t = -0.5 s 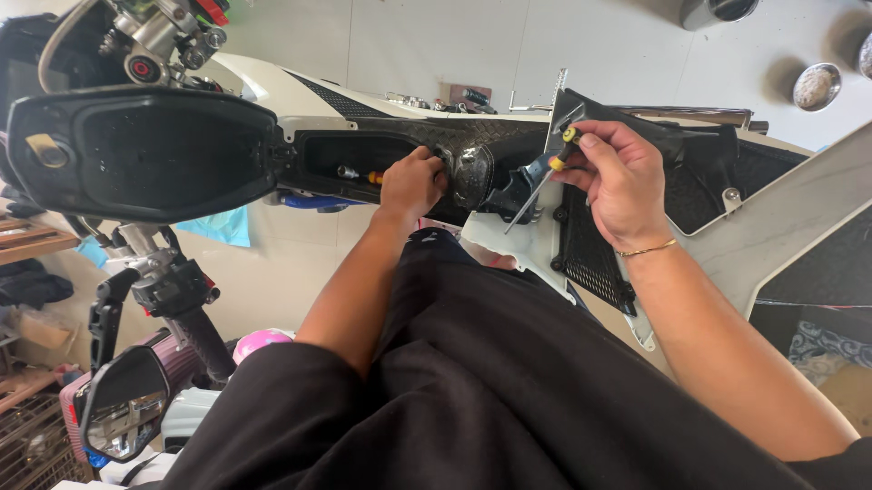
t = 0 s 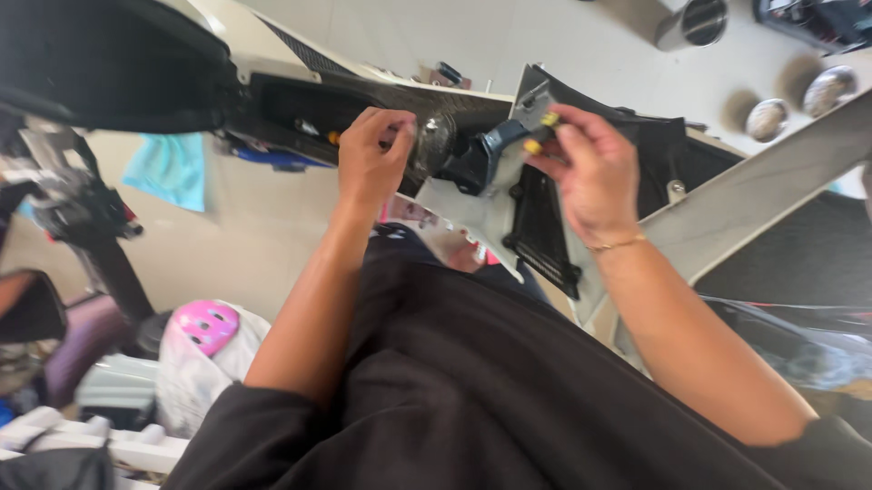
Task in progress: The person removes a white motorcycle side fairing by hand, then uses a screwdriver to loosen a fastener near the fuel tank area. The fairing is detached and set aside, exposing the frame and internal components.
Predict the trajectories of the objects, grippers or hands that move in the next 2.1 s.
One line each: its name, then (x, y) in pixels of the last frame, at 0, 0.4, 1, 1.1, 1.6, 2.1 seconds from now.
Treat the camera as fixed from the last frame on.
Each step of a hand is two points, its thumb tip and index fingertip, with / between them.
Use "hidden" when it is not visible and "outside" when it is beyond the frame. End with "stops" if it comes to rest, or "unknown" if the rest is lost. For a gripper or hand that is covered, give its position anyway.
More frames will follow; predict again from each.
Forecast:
black and yellow screwdriver: (537, 139) (409, 108) (389, 131) (397, 135) (465, 153) (618, 192)
left hand: (415, 132)/(416, 122) (359, 134)/(362, 124) (370, 141)/(375, 139) (371, 140)/(376, 139) (500, 79)/(496, 78) outside
right hand: (566, 126)/(550, 111) (450, 111)/(449, 99) (432, 143)/(429, 132) (439, 149)/(434, 136) (486, 132)/(493, 100) (822, 421)/(839, 409)

